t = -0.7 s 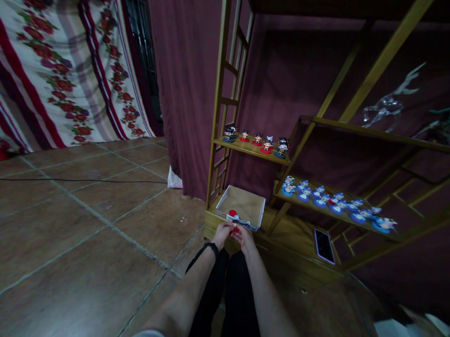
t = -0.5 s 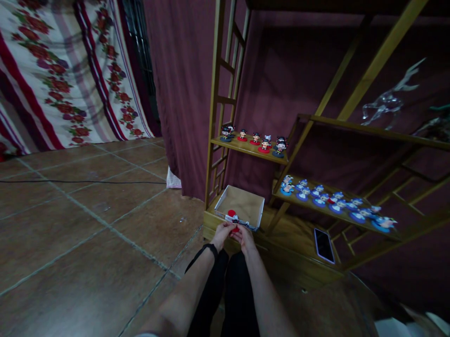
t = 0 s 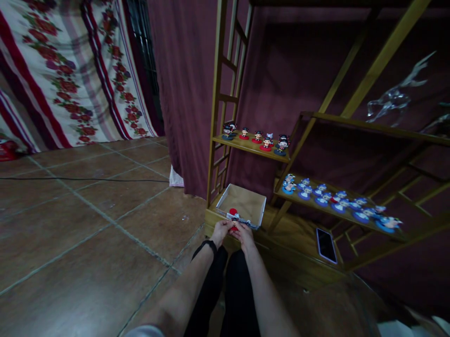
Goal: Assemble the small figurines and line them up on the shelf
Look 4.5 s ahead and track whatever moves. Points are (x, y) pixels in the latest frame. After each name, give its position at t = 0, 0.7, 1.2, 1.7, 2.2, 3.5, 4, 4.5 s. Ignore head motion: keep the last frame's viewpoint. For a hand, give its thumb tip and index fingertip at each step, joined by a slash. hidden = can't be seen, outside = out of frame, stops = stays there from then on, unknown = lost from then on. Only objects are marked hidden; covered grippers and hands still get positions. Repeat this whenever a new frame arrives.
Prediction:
black-haired figurine on red base: (233, 227) (233, 227) (234, 226) (232, 225) (229, 221) hidden (240, 139) (242, 137)
left hand: (236, 222)/(234, 226) (237, 222)/(235, 226) (235, 222)/(234, 225) (235, 225)/(231, 222) (232, 221)/(229, 219) unknown
right hand: (236, 222)/(235, 223) (235, 222)/(234, 224) (236, 222)/(235, 223) (235, 224)/(234, 224) (239, 221)/(238, 221) (244, 224)/(243, 224) stops

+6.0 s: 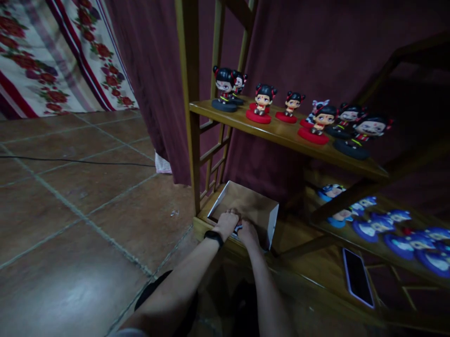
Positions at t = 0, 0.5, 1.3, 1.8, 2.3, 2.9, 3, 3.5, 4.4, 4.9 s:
small white figurine: hidden (248, 223) (253, 221) (252, 217) (252, 214) (250, 213) (250, 213) stops
left hand: (235, 221)/(237, 223) (240, 223)/(243, 222) (245, 225)/(245, 225) (239, 216)/(240, 213) (244, 214)/(244, 211) (247, 216)/(244, 213) (247, 217)/(243, 213) (247, 208)/(246, 210) (247, 208)/(246, 212) (246, 209)/(242, 213)
right hand: (241, 229)/(237, 226) (247, 225)/(246, 220) (248, 224)/(247, 220) (250, 217)/(249, 217) (251, 214)/(252, 212) (255, 211)/(254, 212) (255, 212)/(254, 212) (254, 211)/(253, 211) (250, 215)/(247, 211) (249, 217)/(246, 212)

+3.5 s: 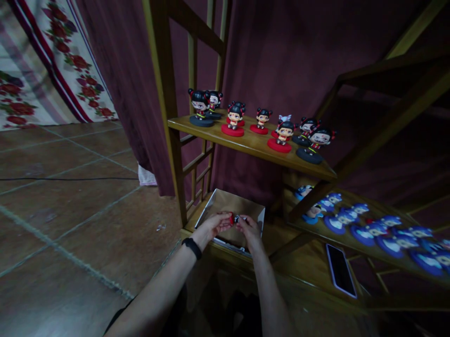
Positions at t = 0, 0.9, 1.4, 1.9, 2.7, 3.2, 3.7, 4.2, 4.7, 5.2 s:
round red base: (231, 220) (230, 222) (229, 223) (231, 224) (231, 236) (229, 277) (231, 278) (229, 269) (231, 271) (225, 271)
small white figurine: (237, 220) (235, 220) (234, 222) (237, 221) (230, 228) (230, 265) (233, 267) (230, 259) (232, 262) (225, 261)
left hand: (233, 214)/(233, 216) (233, 215)/(233, 219) (232, 216)/(229, 220) (235, 218)/(232, 221) (228, 229)/(229, 229) (234, 274)/(231, 265) (232, 278)/(234, 274) (230, 266)/(230, 260) (232, 267)/(229, 264) (223, 264)/(222, 260)
right hand: (240, 217)/(240, 217) (237, 221)/(234, 218) (236, 223)/(233, 219) (237, 222)/(236, 219) (238, 235)/(237, 228) (234, 275)/(233, 264) (233, 274)/(234, 265) (234, 260)/(234, 256) (235, 264)/(237, 259) (230, 266)/(232, 259)

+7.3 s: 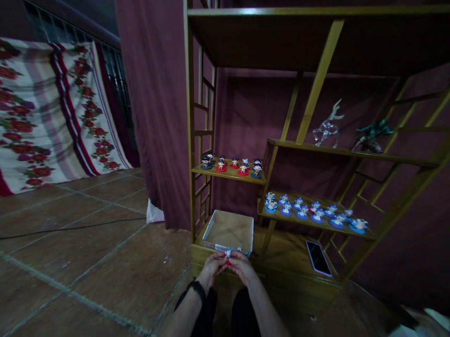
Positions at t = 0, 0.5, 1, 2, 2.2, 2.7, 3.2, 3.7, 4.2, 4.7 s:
round red base: (227, 262) (228, 261) (229, 260) (225, 259) (227, 259) (228, 253) stops

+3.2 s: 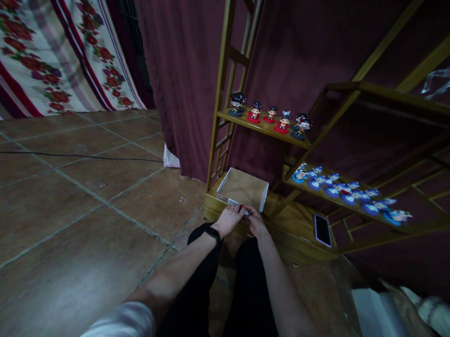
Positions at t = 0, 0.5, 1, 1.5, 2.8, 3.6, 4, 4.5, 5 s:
round red base: (242, 209) (241, 212) (242, 210) (242, 209) (243, 213) (251, 213) (254, 212) stops
small white figurine: (246, 213) (244, 209) (243, 205) (244, 206) (246, 211) (254, 208) (256, 207) (258, 208) (260, 208)
left hand: (239, 215)/(245, 210) (241, 215)/(244, 209) (244, 212)/(243, 209) (247, 215)/(241, 210) (247, 219)/(243, 212) (278, 108)/(282, 99) (273, 110)/(276, 108) (274, 109)/(277, 109) (270, 119)/(273, 121)
right hand: (245, 217)/(246, 208) (244, 214)/(245, 208) (246, 210)/(245, 208) (244, 210)/(244, 208) (246, 216)/(246, 212) (255, 212)/(254, 210) (258, 212)/(257, 210) (262, 214)/(260, 211) (262, 215)/(261, 211)

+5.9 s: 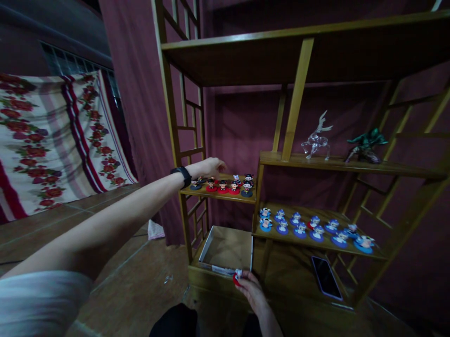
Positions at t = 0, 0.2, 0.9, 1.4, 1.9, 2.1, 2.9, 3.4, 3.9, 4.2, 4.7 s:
left hand: (218, 181)/(225, 172) (212, 183)/(218, 176) (215, 187)/(220, 180) (222, 191)/(227, 187) (242, 192)/(247, 183) (247, 193)/(253, 184) (238, 191)/(242, 184) (238, 193)/(243, 186) (237, 194)/(239, 188) (236, 193)/(241, 186) (209, 191)/(218, 185)

